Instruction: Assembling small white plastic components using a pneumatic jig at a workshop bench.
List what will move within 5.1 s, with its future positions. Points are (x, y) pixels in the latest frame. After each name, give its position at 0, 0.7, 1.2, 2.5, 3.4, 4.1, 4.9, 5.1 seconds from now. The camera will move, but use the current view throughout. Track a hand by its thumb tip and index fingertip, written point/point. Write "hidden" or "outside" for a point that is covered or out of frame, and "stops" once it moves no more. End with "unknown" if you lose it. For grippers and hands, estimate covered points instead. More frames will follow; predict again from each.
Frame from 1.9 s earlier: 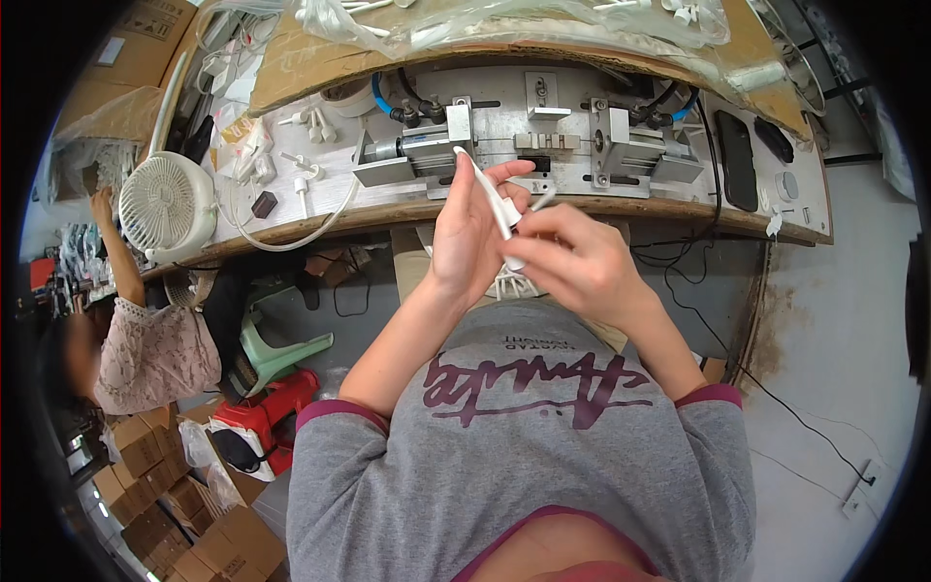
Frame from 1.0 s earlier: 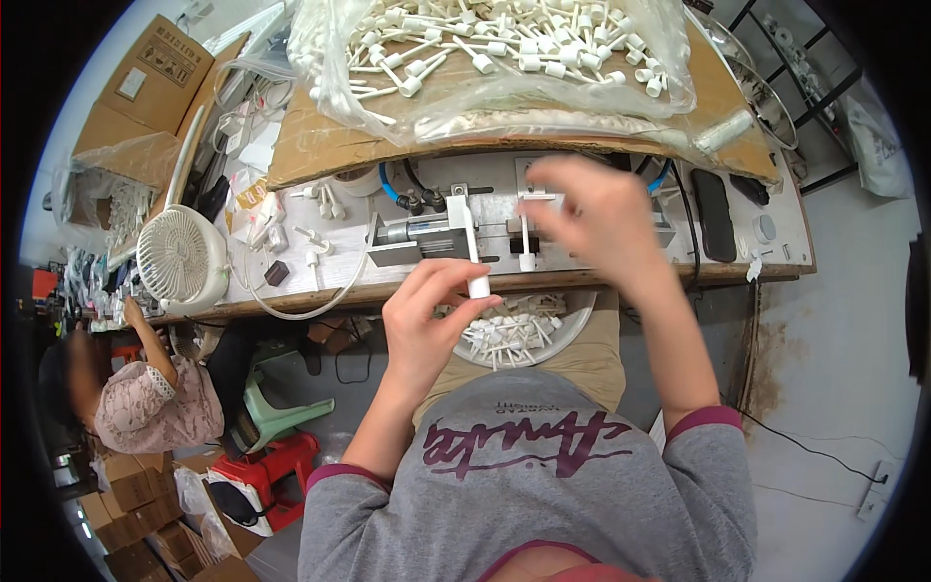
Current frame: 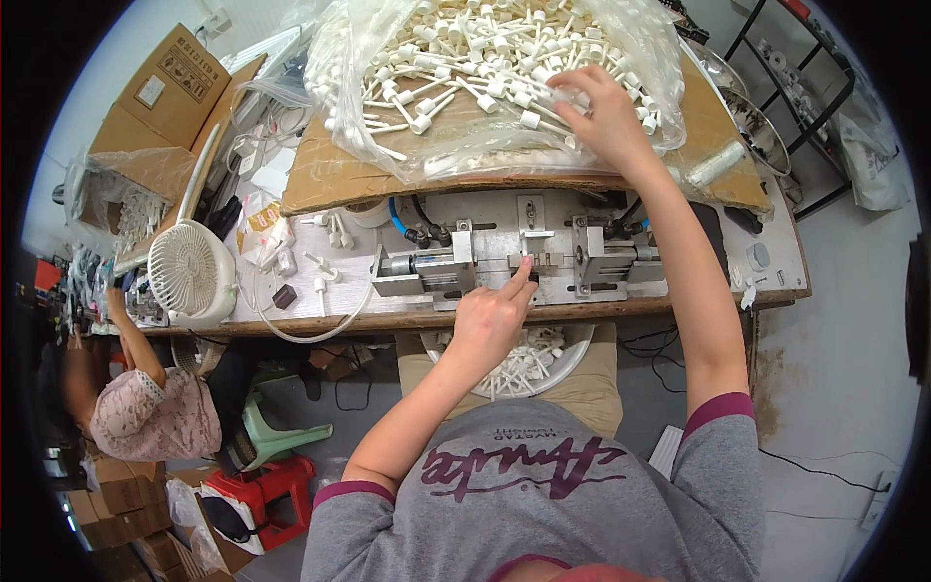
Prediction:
handful of white plastic nozzles: (567, 97) (508, 250) (482, 287) (460, 290) (466, 303) (513, 343) (467, 320) (465, 321)
white plastic nozzle: hidden (531, 253) (542, 278) hidden hidden hidden hidden hidden
white plastic nozzle: hidden hidden hidden (539, 280) (526, 265) hidden hidden hidden
left hand: (525, 308)/(528, 289) (501, 247)/(545, 241) (498, 285)/(512, 286) (481, 290)/(495, 287) (486, 293)/(501, 290) (496, 327)/(514, 297) (453, 278)/(503, 287) (450, 275)/(500, 267)
right hand: (555, 104)/(552, 84) (529, 295)/(515, 265) (548, 310)/(549, 283) (537, 315)/(544, 297) (531, 312)/(527, 292) (530, 347)/(517, 317) (541, 304)/(537, 294) (522, 336)/(516, 306)

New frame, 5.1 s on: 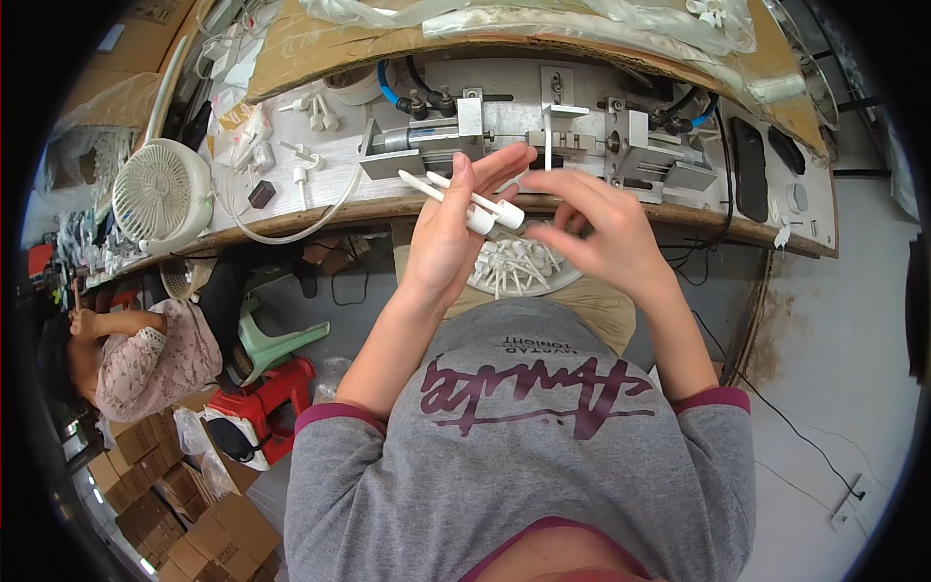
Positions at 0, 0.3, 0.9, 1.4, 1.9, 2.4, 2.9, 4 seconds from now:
handful of white plastic nozzles: (471, 208) (485, 214) (495, 203) (526, 179) (561, 114) (571, 113) hidden hidden
white plastic nozzle: hidden (514, 226) (546, 131) hidden hidden hidden hidden hidden
white plastic nozzle: hidden hidden hidden hidden hidden hidden (575, 161) (549, 149)
white plastic nozzle: hidden hidden hidden hidden hidden hidden (613, 148) (614, 217)
left hand: (454, 150)/(518, 145) (490, 157)/(553, 165) (535, 225)/(531, 166) (519, 210)/(513, 174) (563, 179)/(557, 175) (566, 177)/(559, 169) (569, 189)/(572, 141) (583, 225)/(587, 183)
right hand: (542, 231)/(537, 194) (536, 262)/(525, 235) (563, 200)/(563, 187) outside outside outside (612, 136)/(590, 111) (603, 203)/(598, 171)

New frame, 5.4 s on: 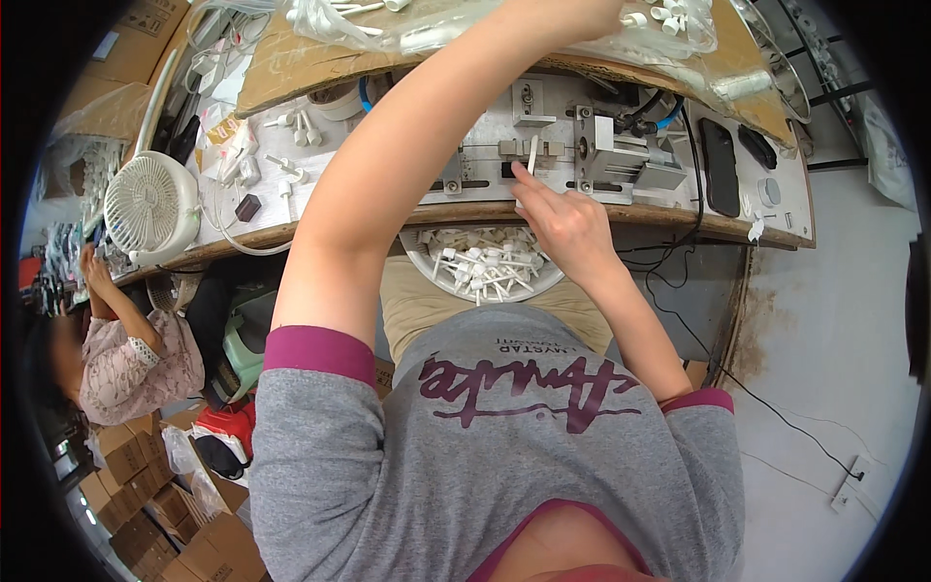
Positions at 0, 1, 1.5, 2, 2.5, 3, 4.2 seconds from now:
white plastic nozzle: (529, 166) (521, 157) (521, 183) hidden hidden hidden hidden
white plastic nozzle: hidden (519, 29) (511, 108) (524, 151) (525, 140) hidden hidden
white plastic nozzle: hidden hidden hidden hidden (631, 40) (530, 177) hidden
left hand: (606, 10)/(611, 4) (549, 33)/outside (509, 145)/(517, 106) (516, 206)/(521, 186) (531, 210)/(535, 174) (518, 289)/(532, 257) (490, 262)/(484, 261)
right hand: (529, 211)/(525, 194) (522, 203)/(520, 181) (523, 201)/(524, 178) (615, 34)/(605, 20) (625, 58)/(631, 47) (540, 211)/(536, 192) (512, 267)/(508, 255)

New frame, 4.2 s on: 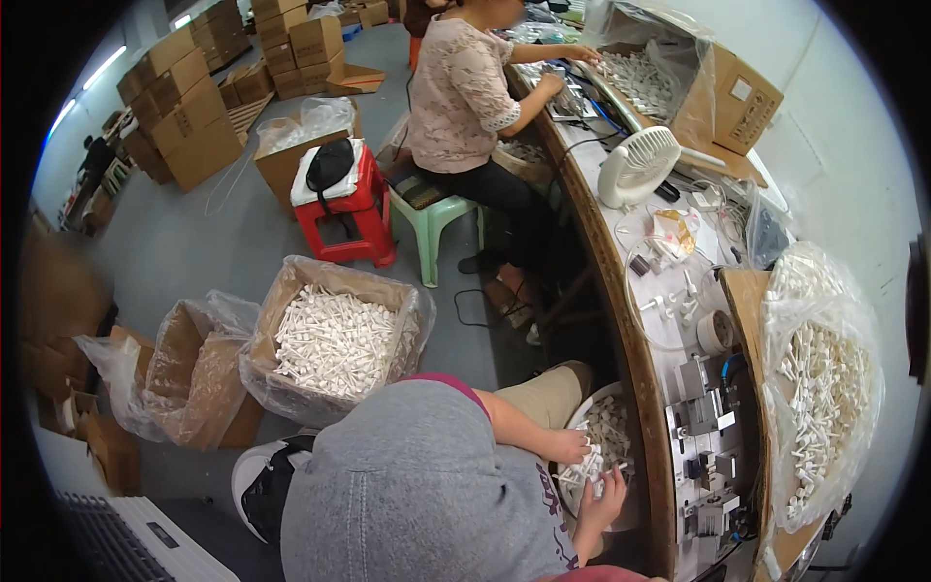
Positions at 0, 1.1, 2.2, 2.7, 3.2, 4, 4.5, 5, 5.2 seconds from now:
white plastic basket of parts: (601, 444) (601, 456) (590, 465) (591, 470) (586, 463) (601, 473) (590, 468) stops
left hand: (570, 461)/(569, 456) (567, 471)/(587, 471) (541, 474)/(542, 472) (538, 468)/(543, 468) (530, 460)/(539, 468) (555, 478)/(575, 478) (632, 536)/(701, 471) (701, 498)/(742, 520) (707, 437)/(737, 447)
right hand: (589, 482)/(601, 477) (575, 476)/(615, 472) (565, 492)/(602, 483) (550, 506)/(577, 501) outside outside outside (632, 533)/(675, 553) (673, 541)/(709, 549)

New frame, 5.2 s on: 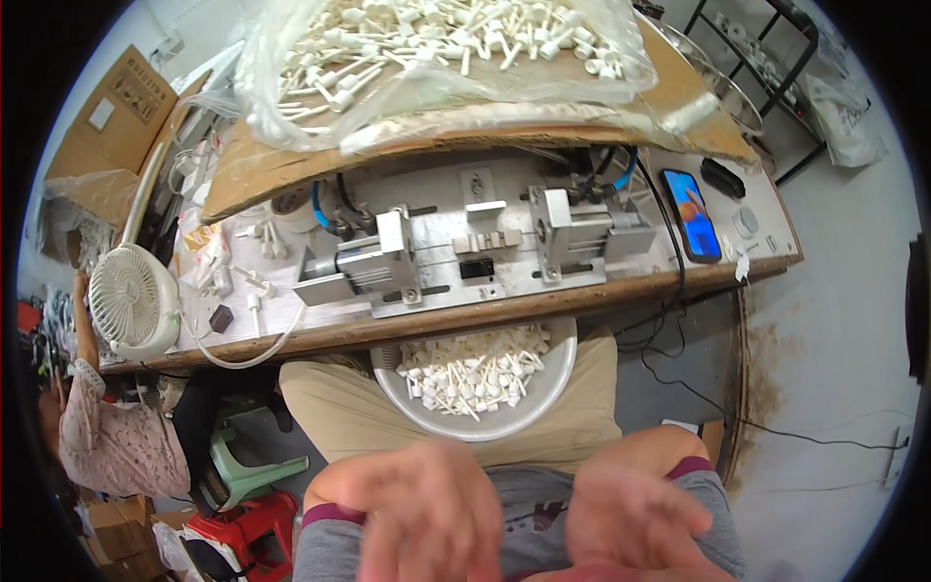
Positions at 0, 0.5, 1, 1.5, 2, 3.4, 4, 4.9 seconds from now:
clear plastic bag of white nozzles: (444, 61) (408, 55) (436, 56) (396, 60) (456, 120) stops
white plastic nozzle: hidden hidden hidden hidden (459, 74) (488, 233) (487, 265) hidden
white plastic nozzle: hidden hidden hidden hidden hidden (569, 156) (567, 199) (511, 269)
left hand: (325, 444)/(291, 490) (399, 135)/(387, 112) (400, 149)/(393, 129) (398, 128)/(394, 111) (457, 100)/(459, 77) (492, 300)/(497, 275) (491, 311)/(494, 280) (388, 84)/(378, 57)
right hand: (574, 430)/(619, 414) (398, 14)/(407, 10) (355, 90)/(362, 70) (406, 77)/(396, 58) (486, 75)/(463, 44) (632, 124)/(611, 100) (576, 237)/(569, 210) (509, 315)/(511, 282)

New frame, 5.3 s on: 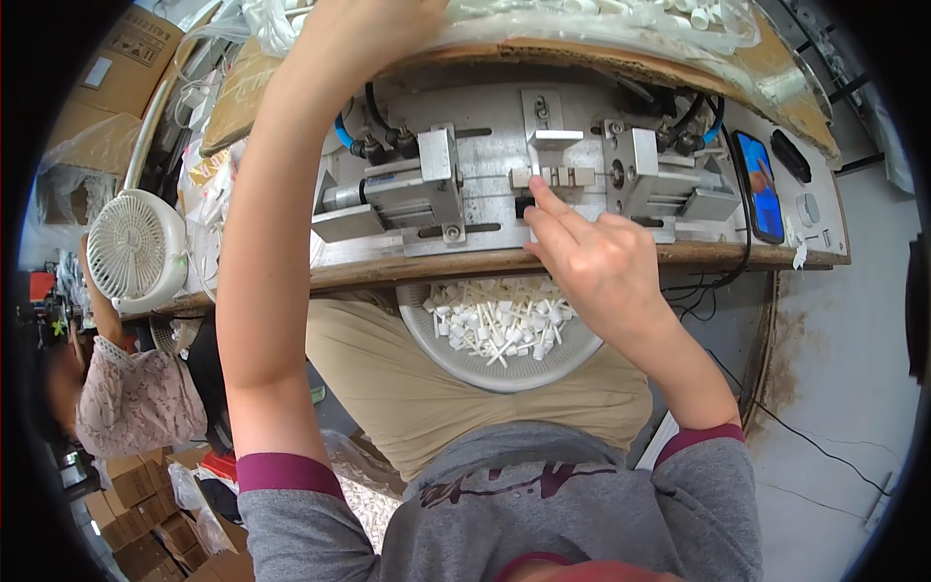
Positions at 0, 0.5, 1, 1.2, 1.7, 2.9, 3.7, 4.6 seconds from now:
white plastic nozzle: hidden (555, 221) (535, 179) (536, 179) hidden hidden hidden hidden
white plastic nozzle: hidden (547, 140) (468, 179) (484, 175) (535, 173) hidden hidden hidden
white plastic nozzle: hidden hidden hidden hidden hidden (646, 134) (578, 204) hidden
white plastic nozzle: hidden hidden hidden hidden hidden hidden (430, 4) (524, 169)
left hand: outside (542, 173)/(576, 188) (483, 226)/(462, 130) (476, 248)/(459, 166) (531, 253)/(535, 227) (543, 282)/(543, 227) (488, 9)/outside (530, 246)/(529, 212)
right hand: (544, 244)/(544, 220) (561, 263)/(567, 230) (558, 244)/(555, 233) (548, 251)/(546, 218) (606, 11)/outside (677, 143)/(657, 114) (584, 261)/(596, 230) outside

